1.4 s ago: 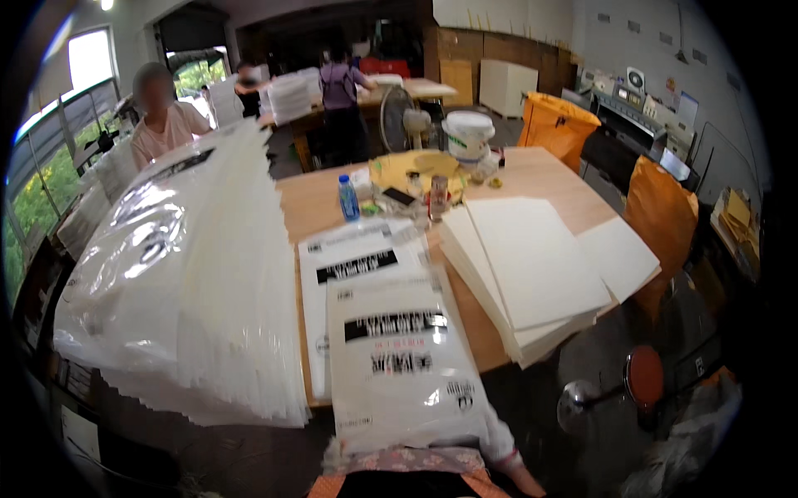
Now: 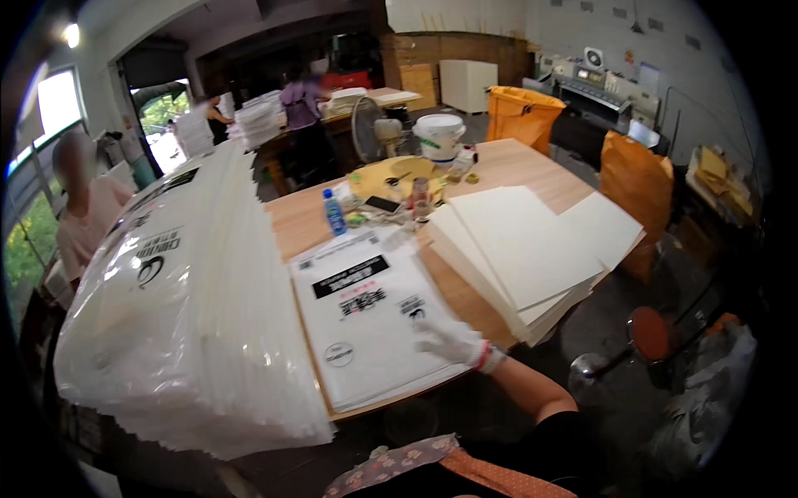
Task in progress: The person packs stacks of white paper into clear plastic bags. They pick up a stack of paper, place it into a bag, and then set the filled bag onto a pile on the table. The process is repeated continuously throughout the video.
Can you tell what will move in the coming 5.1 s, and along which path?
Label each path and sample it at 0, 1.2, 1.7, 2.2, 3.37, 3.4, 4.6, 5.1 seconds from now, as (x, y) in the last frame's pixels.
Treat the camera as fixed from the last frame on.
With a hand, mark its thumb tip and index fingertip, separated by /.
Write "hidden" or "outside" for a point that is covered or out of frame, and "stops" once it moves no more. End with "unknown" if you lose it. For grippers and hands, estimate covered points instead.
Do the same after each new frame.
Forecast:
stack of white paper: (521, 243) (509, 320) (467, 348) (431, 343) (416, 356) (419, 356) hidden hidden
clear printed plastic bag: (368, 314) (368, 314) (367, 309) (400, 286) (410, 359) (413, 359) (333, 366) (339, 343)
left hand: (224, 456)/(218, 450) (486, 407)/(481, 372) (383, 303)/(387, 304) (450, 359)/(447, 343) (370, 427)/(366, 422) (377, 418)/(373, 413) (235, 497)/(249, 455) (311, 440)/(337, 426)
right hand: (422, 354)/(420, 326) (493, 370)/(494, 361) (509, 410)/(515, 401) (488, 344)/(497, 338) (503, 396)/(501, 400) (499, 389)/(494, 393) (470, 368)/(452, 353) (438, 389)/(421, 380)

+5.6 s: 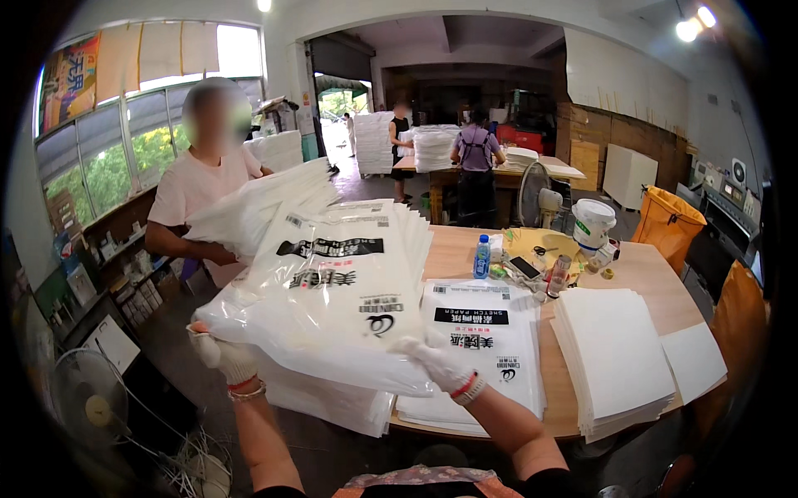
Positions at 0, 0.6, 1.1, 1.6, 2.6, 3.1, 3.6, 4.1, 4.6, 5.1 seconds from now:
clear printed plastic bag: (327, 293) (317, 274) (317, 274) (317, 274) (317, 274) (317, 274) (317, 274) hidden hidden hidden
stack of white paper: (611, 349) (611, 349) (617, 347) (573, 397) (503, 416) (490, 403) (488, 400) (387, 279) hidden hidden
clear printed plastic bag: (480, 346) (480, 346) (480, 346) (480, 346) (503, 334) (497, 379) (486, 403) (385, 279) (329, 268) (329, 268)
left hand: (202, 326)/(209, 320) (317, 428)/(324, 425) (520, 431)/(527, 431) (515, 464)/(529, 435) (519, 421)/(525, 398) (411, 431)/(410, 428) (406, 453)/(411, 451) (255, 329)/(261, 297) (240, 370)/(237, 366) (451, 436)/(448, 421)
right hand: (406, 342)/(398, 342) (518, 410)/(527, 385) (591, 406)/(592, 400) (555, 444)/(550, 437) (545, 411)/(575, 395) (538, 443)/(545, 419) (539, 491)/(541, 486) (465, 369)/(455, 360) (501, 392)/(495, 378) (604, 389)/(609, 381)

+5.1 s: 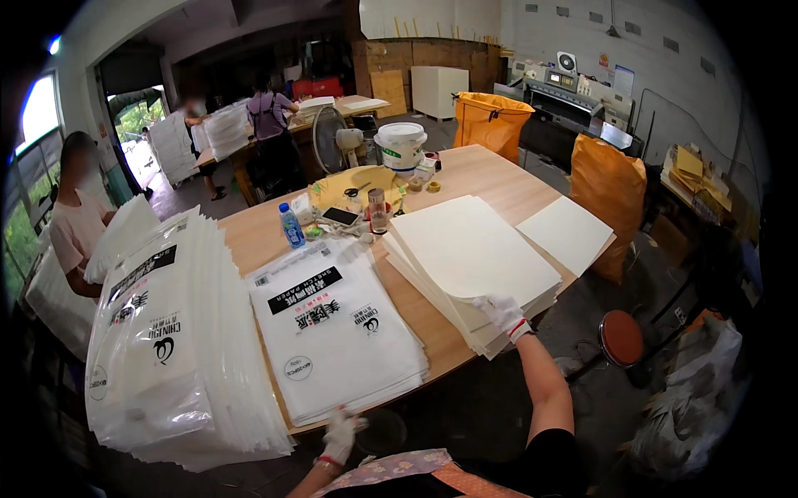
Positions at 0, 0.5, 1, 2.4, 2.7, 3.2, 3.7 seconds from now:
stack of white paper: (476, 255) (446, 330) (449, 351) (367, 377) (358, 370) (154, 308) hidden
clear printed plastic bag: (334, 324) (334, 324) (331, 324) (367, 377) (360, 372) (158, 305) (137, 327)
left hand: (355, 416)/(344, 403) (395, 390)/(402, 374) (362, 368)/(353, 362) (343, 465)/(343, 460) (331, 432)/(335, 426) (84, 418)/(66, 403) (214, 477)/(212, 477)
right hand: (479, 306)/(480, 296) (516, 353)/(502, 358) (463, 391)/(465, 382) (459, 416)/(456, 401) (482, 398)/(478, 394) (269, 353)/(259, 358) (403, 343)/(402, 315)

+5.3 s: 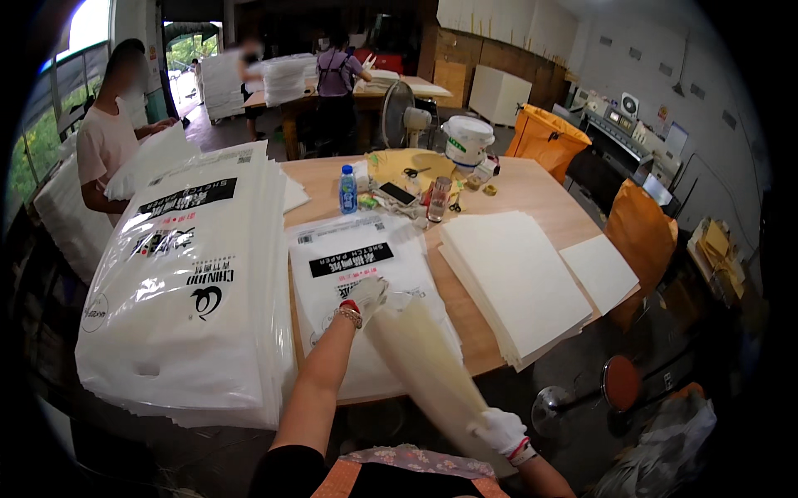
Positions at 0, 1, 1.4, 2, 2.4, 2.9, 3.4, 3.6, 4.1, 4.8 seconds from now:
stack of white paper: (434, 373) (407, 359) (404, 353) (210, 264) hidden hidden hidden hidden hidden hidden
clear printed plastic bag: (362, 299) (405, 347) (402, 352) (210, 261) (170, 270) stops
stack of white paper: (514, 280) (514, 280) (514, 280) (514, 280) (514, 280) (523, 274) (482, 336) (484, 343) (454, 363) (402, 361)
clear printed plastic bag: hidden (392, 310) (392, 310) (392, 310) (392, 310) (392, 310) (392, 310) (392, 310) (365, 302) (396, 305)
left hand: (390, 292)/(387, 293) (338, 433)/(336, 426) (341, 439)/(341, 436) (83, 384)/(75, 351) (135, 412)/(127, 407) (387, 420)/(387, 417) (438, 391)/(442, 368) (458, 424)/(458, 393) (381, 306)/(380, 309) (379, 364)/(378, 352)
right hand: (471, 427)/(482, 420) (471, 396)/(471, 374) (486, 429)/(484, 416) (345, 351)/(329, 340) (347, 394)/(333, 373) (530, 336)/(537, 321) (529, 375)/(517, 374) (487, 382)/(483, 377) (476, 420)/(485, 413) (458, 338)/(471, 315)

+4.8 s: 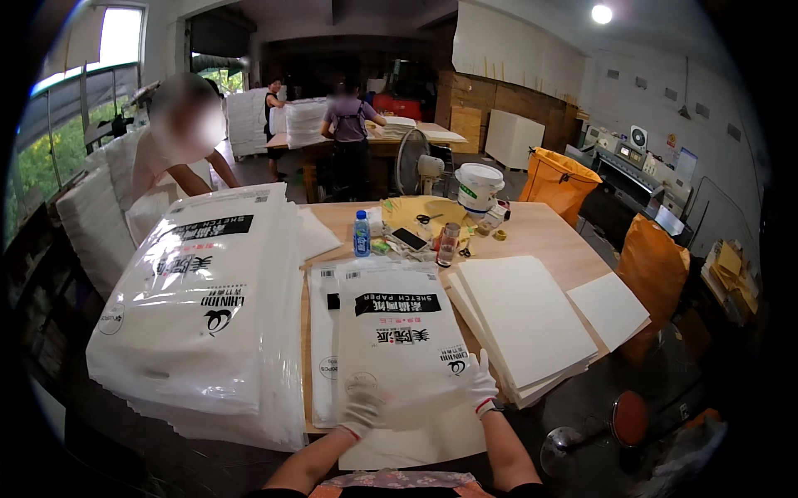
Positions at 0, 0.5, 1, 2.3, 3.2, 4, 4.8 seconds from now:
stack of white paper: (405, 398) (405, 402) (411, 376) hidden hidden hidden hidden
clear printed plastic bag: (399, 342) (405, 402) (409, 374) (182, 279) stops
stack of white paper: (526, 317) (526, 317) (526, 317) (528, 320) (496, 392) (429, 401) (428, 403)
clear printed plastic bag: (324, 336) (324, 336) (324, 336) (324, 336) (324, 336) (371, 323) (424, 313)
left hand: (381, 399)/(381, 386) (338, 478)/(344, 473) (370, 414)/(371, 415) (397, 447)/(397, 443) (447, 436)/(454, 412) (423, 323)/(419, 324) (451, 376)/(450, 358)
right hand: (459, 376)/(473, 354) (480, 455)/(480, 441) (449, 431)/(441, 422) (511, 381)/(520, 363) (530, 414)/(514, 412) (465, 451)/(478, 448) (467, 388)/(480, 367)

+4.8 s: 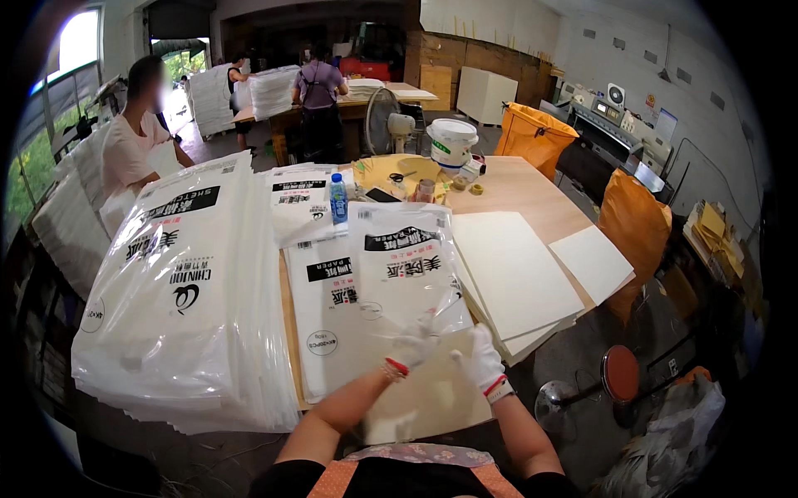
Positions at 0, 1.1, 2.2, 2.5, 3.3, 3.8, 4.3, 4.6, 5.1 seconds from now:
stack of white paper: (418, 367) (393, 357) hidden hidden hidden hidden hidden hidden hidden
clear printed plastic bag: (405, 274) (384, 359) (158, 268) stops
stack of white paper: (514, 271) (514, 271) (514, 271) (519, 273) (483, 341) (472, 352) (405, 372) (428, 359) (404, 349)
clear printed plastic bag: (327, 311) (327, 311) (327, 311) (327, 311) (327, 311) (358, 311) (350, 300) (379, 292) (398, 322)
left hand: (439, 338)/(436, 319) (325, 445)/(327, 438) (156, 429)/(153, 422) (339, 433)/(338, 430) (453, 411)/(453, 378) (384, 342)/(377, 344) (393, 267)/(393, 270) (466, 369)/(473, 339) (349, 395)/(345, 388)
right hand: (456, 349)/(468, 327) (476, 430)/(475, 413) (367, 364)/(354, 343) (507, 325)/(516, 311) (473, 380)/(469, 376) (487, 407)/(490, 396) (455, 427)/(468, 423) (451, 368)/(455, 357) (473, 352)/(476, 341)

